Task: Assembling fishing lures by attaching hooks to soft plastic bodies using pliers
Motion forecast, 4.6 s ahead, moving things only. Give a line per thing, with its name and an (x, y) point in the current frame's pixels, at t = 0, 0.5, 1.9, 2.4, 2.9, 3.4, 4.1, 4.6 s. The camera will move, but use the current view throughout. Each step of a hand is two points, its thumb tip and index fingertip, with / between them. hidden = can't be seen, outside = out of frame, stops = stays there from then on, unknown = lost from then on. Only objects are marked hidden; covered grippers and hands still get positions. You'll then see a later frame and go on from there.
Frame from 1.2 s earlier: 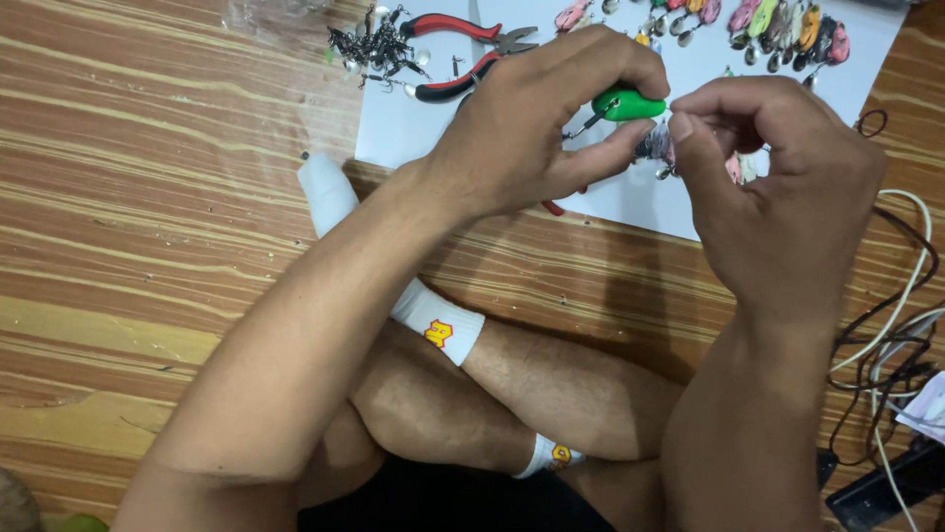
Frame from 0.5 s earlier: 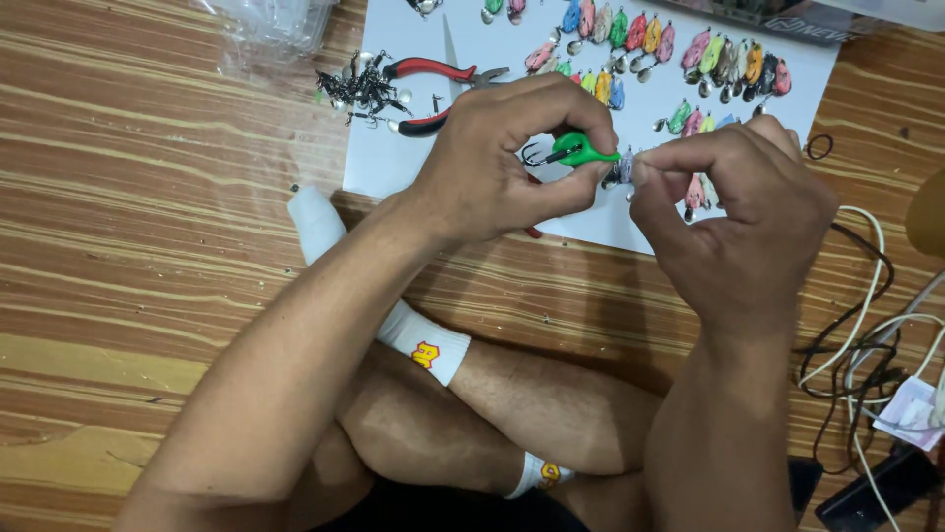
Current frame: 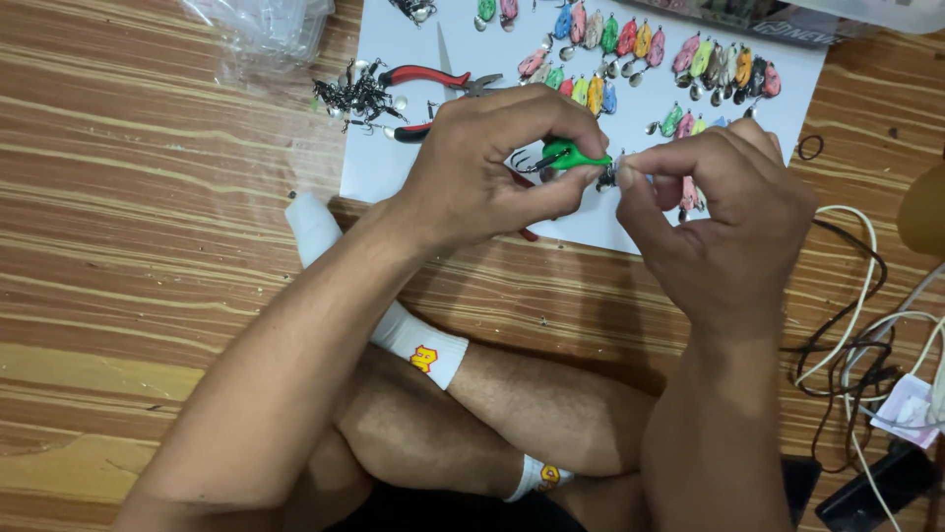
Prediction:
green soft frog lure with hook: (570, 155) (578, 161) (625, 132) (616, 139) (627, 152) (623, 139) (623, 141) (620, 149)
left hand: (588, 179)/(591, 159) (596, 187)/(605, 165) (566, 137)/(567, 125) (577, 143)/(580, 140) (594, 156)/(586, 169) (572, 135)/(593, 89) (584, 147)/(585, 135) (593, 175)/(602, 140)
right hand: (623, 173)/(638, 175) (619, 173)/(632, 174) (628, 151)/(648, 110) (626, 156)/(627, 124) (618, 159)/(629, 143) (619, 161)/(644, 130) (657, 140)/(674, 143) (654, 143)/(660, 126)

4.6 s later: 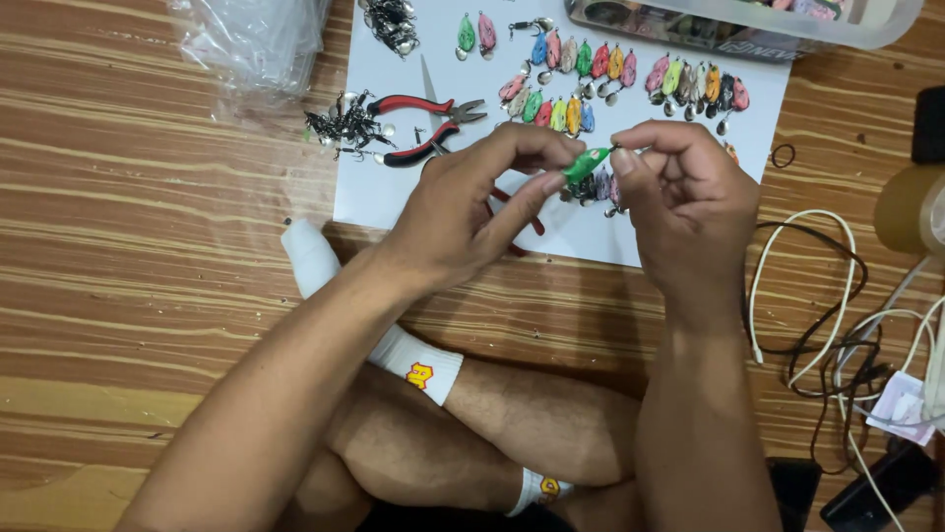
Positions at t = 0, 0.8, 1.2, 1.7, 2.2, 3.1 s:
green soft frog lure with hook: (586, 164) (562, 169) (557, 149) (549, 136) (546, 149) (543, 165)
left hand: (561, 188)/(566, 156) (557, 174)/(552, 157) (559, 170)/(545, 140) (545, 147)/(522, 108) (551, 155)/(567, 102) (548, 141)/(538, 160)
right hand: (619, 158)/(624, 142) (808, 127)/(829, 104) (560, 160)/(560, 146) (572, 159)/(576, 162) (570, 167)/(569, 153) (563, 183)/(574, 154)

